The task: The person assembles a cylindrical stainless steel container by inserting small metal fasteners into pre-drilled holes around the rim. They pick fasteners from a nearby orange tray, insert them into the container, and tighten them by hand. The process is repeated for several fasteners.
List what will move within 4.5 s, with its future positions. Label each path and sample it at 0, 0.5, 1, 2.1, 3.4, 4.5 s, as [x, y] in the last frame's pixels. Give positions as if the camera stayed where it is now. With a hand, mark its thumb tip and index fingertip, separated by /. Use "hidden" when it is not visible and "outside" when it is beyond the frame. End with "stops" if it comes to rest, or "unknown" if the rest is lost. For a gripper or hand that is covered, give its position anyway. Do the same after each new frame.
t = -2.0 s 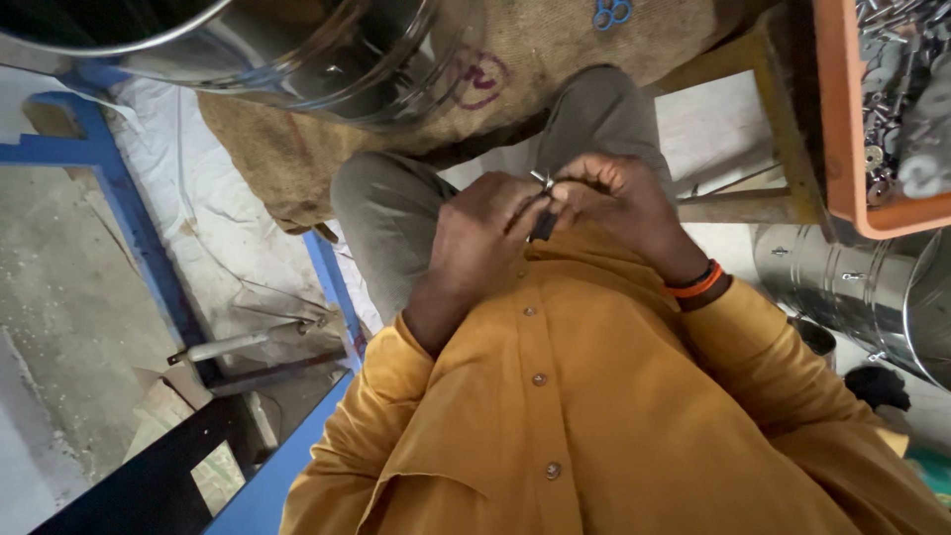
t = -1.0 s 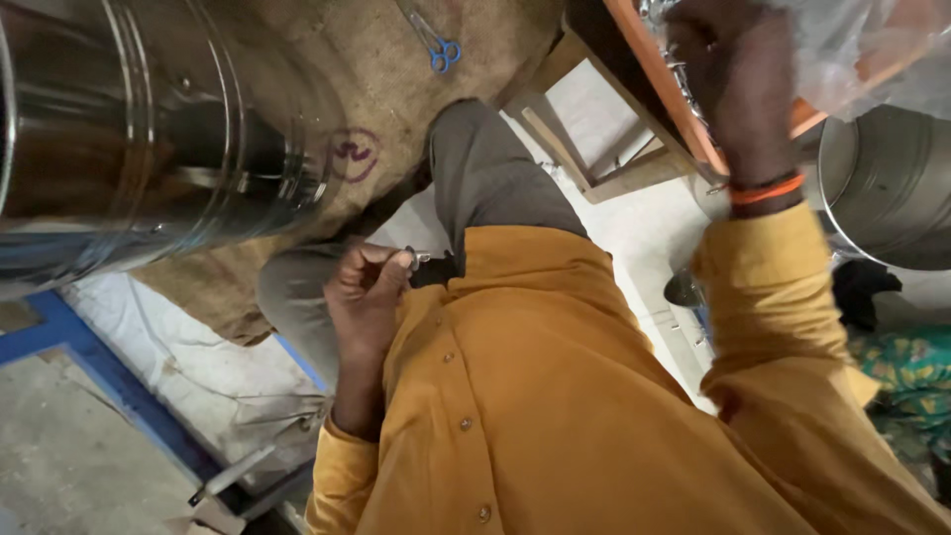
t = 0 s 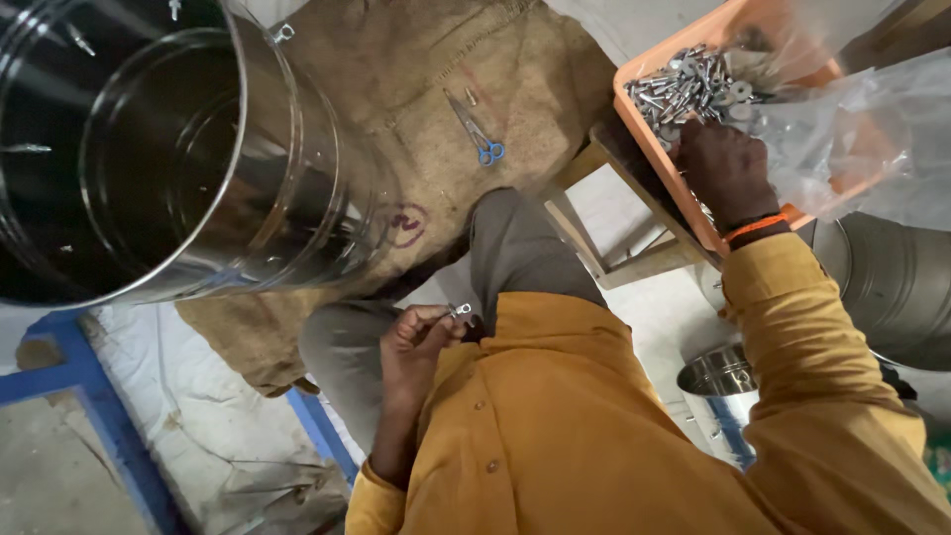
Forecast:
metal eye bolt: [461, 311] [444, 312] [447, 305] [454, 333] [488, 315] [509, 241]
round whitish washer: hidden hidden hidden [462, 334] [488, 315] [509, 241]
left hand: [446, 318]/[449, 312] [430, 318]/[436, 321] [427, 309]/[433, 325] [452, 338]/[452, 342] [418, 332]/[422, 331] [438, 337]/[428, 327]
right hand: [683, 140]/[692, 146] [689, 149]/[696, 147] [530, 262]/[522, 261] [463, 333]/[456, 328] [499, 316]/[495, 315] [518, 238]/[513, 234]

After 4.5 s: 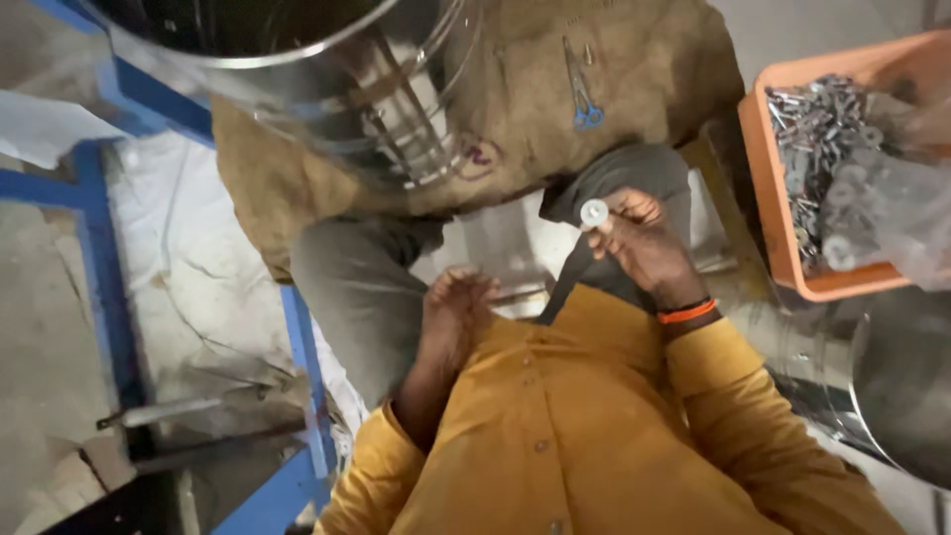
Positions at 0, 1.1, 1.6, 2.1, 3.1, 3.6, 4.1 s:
metal eye bolt: [594, 213] [574, 210] [560, 226] [563, 219] [519, 58] [499, 56] [490, 54]
round whitish washer: [594, 213] [574, 211] [560, 226] [563, 219] [523, 61] [510, 58] [490, 56]
left hand: [477, 283]/[472, 270] [536, 292]/[540, 307] [398, 285]/[397, 286] [422, 292]/[414, 291] [476, 255]/[478, 248] [485, 259]/[490, 252] [489, 267]/[497, 259]
right hand: [606, 213]/[602, 207] [587, 211]/[576, 209] [569, 228]/[560, 226] [576, 219]/[566, 216] [534, 61]/[535, 51] [515, 69]/[518, 57] [494, 64]/[500, 51]

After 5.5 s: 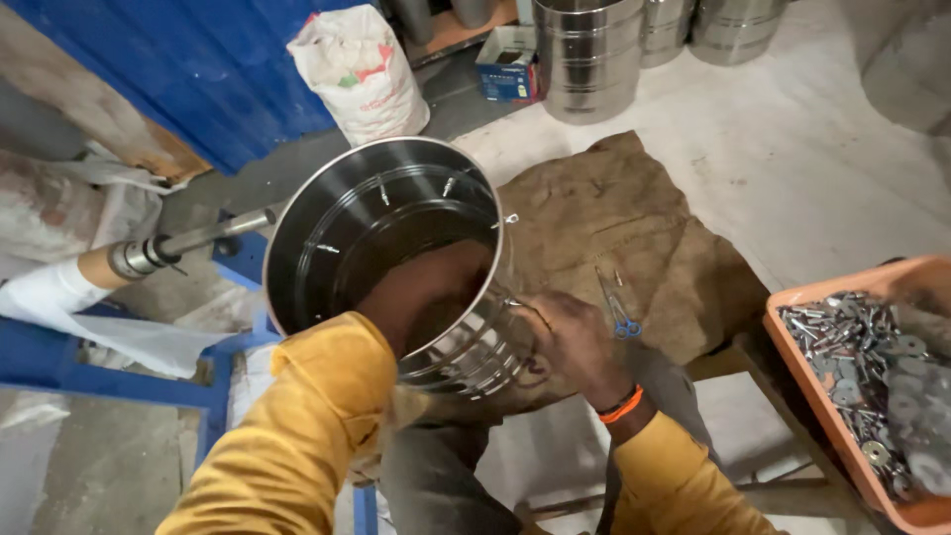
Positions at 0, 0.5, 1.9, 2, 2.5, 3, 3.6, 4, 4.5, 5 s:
left hand: [475, 292]/[493, 281] [492, 298]/[503, 282] [498, 297]/[510, 272] [499, 298]/[509, 272] [494, 301]/[508, 270] [492, 301]/[507, 267] [492, 298]/[504, 268] [492, 302]/[491, 279] [495, 306]/[500, 290] [496, 309]/[501, 289]
right hand: [518, 317]/[522, 304] [512, 317]/[519, 307] [527, 318]/[531, 321] [522, 302]/[526, 329] [521, 300]/[529, 327] [516, 307]/[524, 329] [516, 306]/[525, 331] [515, 308]/[528, 325] stops

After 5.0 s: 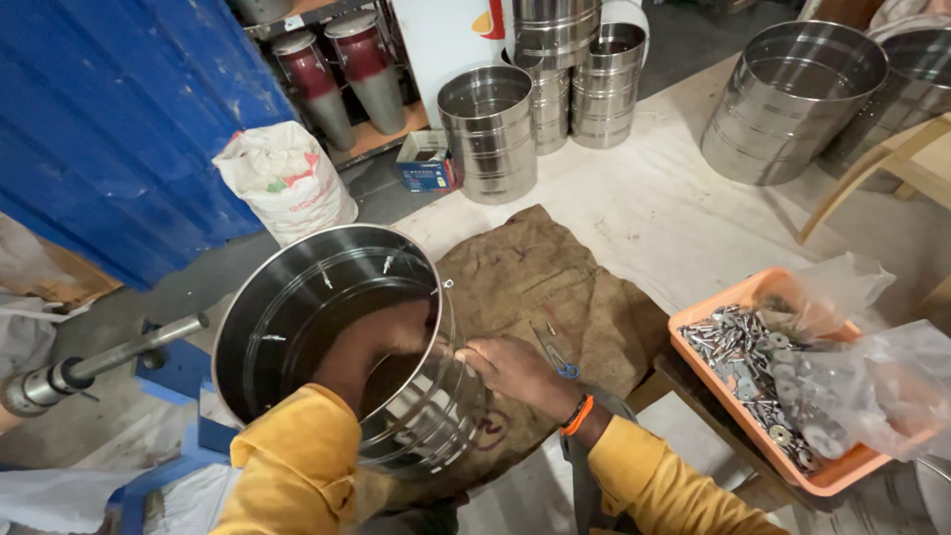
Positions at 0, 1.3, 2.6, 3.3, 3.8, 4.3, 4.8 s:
stainless steel cylindrical container: [345, 345] [345, 345] [345, 345] [345, 345] [345, 345] [355, 323] [343, 319]
metal eye bolt: [458, 354] [454, 350] [450, 354] [463, 366] [431, 257] stops
left hand: [444, 356]/[447, 339] [435, 354]/[444, 324] [429, 353]/[431, 329] [407, 362]/[417, 335] [378, 349]/[381, 332] [333, 428]/[328, 403] [424, 342]/[411, 353]
right hand: [458, 355]/[477, 364] [458, 349]/[464, 359] [457, 355]/[466, 364] [471, 372]/[477, 392] [550, 421]/[555, 417] [561, 402]/[568, 404] [554, 404]/[562, 406]

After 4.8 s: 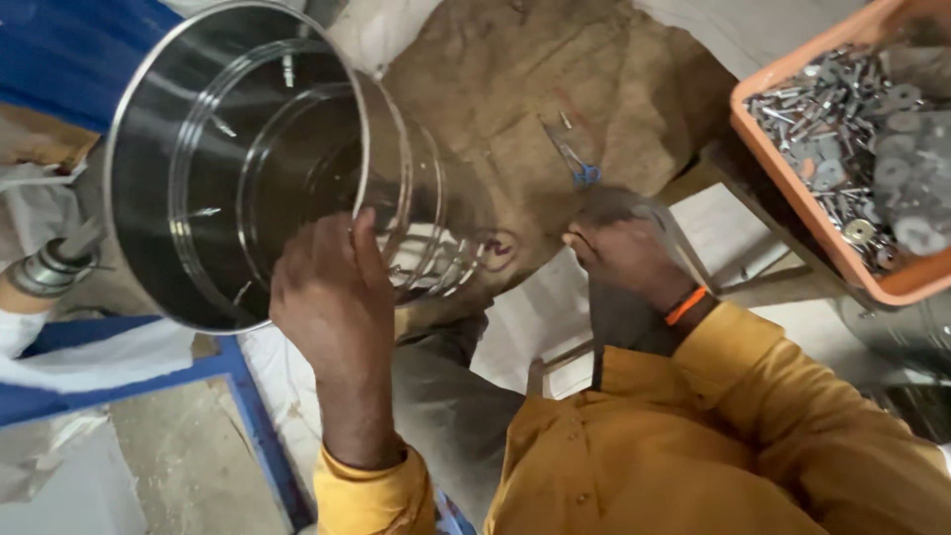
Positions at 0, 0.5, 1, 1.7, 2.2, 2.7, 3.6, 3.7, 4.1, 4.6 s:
stainless steel cylindrical container: [275, 178] [310, 186] stops
left hand: [365, 214]/[352, 230] [388, 264]/[380, 241] [517, 322]/[532, 306] [516, 331]/[522, 308] [547, 331]/[549, 317] [538, 341]/[522, 324] [418, 383]/[405, 378] [429, 387]/[419, 383] [476, 396]/[467, 388] [541, 381]/[531, 377]
right hand: [567, 239]/[578, 238] [566, 250]/[569, 241] [533, 384]/[480, 293] [524, 393]/[474, 320] [533, 380]/[520, 361] [530, 346]/[504, 320] outside outside [854, 144]/[840, 123] [806, 155]/[789, 124]

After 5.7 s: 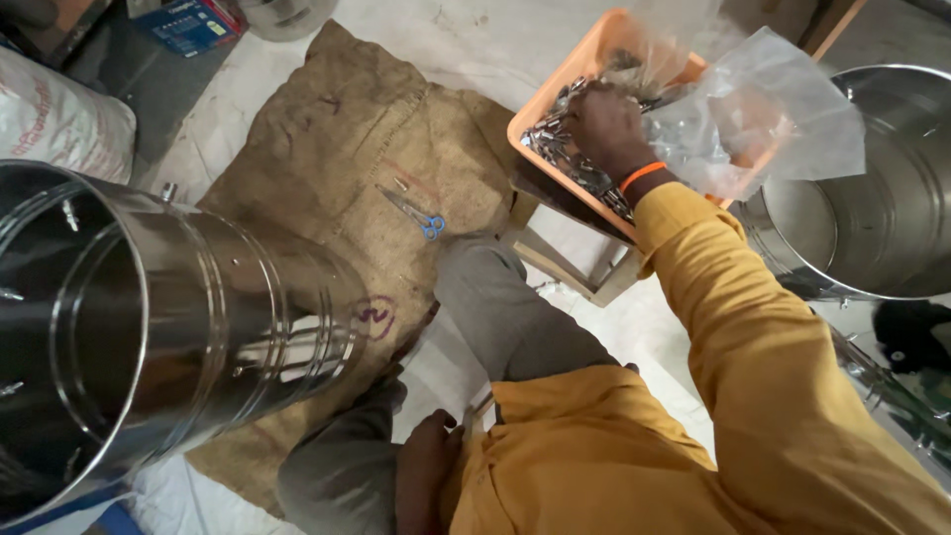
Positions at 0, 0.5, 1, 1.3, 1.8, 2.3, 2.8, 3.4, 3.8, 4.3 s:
small metal fastener: hidden hidden [478, 330] [430, 389] [424, 389] [434, 385] [438, 388] [428, 383] [431, 385] [441, 386]
left hand: [460, 429]/[450, 423] [462, 429]/[451, 423] [443, 394]/[451, 386] [424, 392]/[431, 392] [419, 394]/[418, 385] [434, 389]/[434, 380] [433, 386]/[440, 389] [417, 380]/[441, 387] [418, 383]/[438, 387] [445, 389]/[447, 387]
right hand: [571, 123]/[575, 118] [580, 126]/[582, 118] [473, 340]/[471, 332] [429, 404]/[430, 387] [462, 358]/[443, 348] [827, 25]/outside [625, 94]/[631, 88] [605, 104]/[610, 103] [641, 94]/[636, 90] [481, 355]/[471, 348]

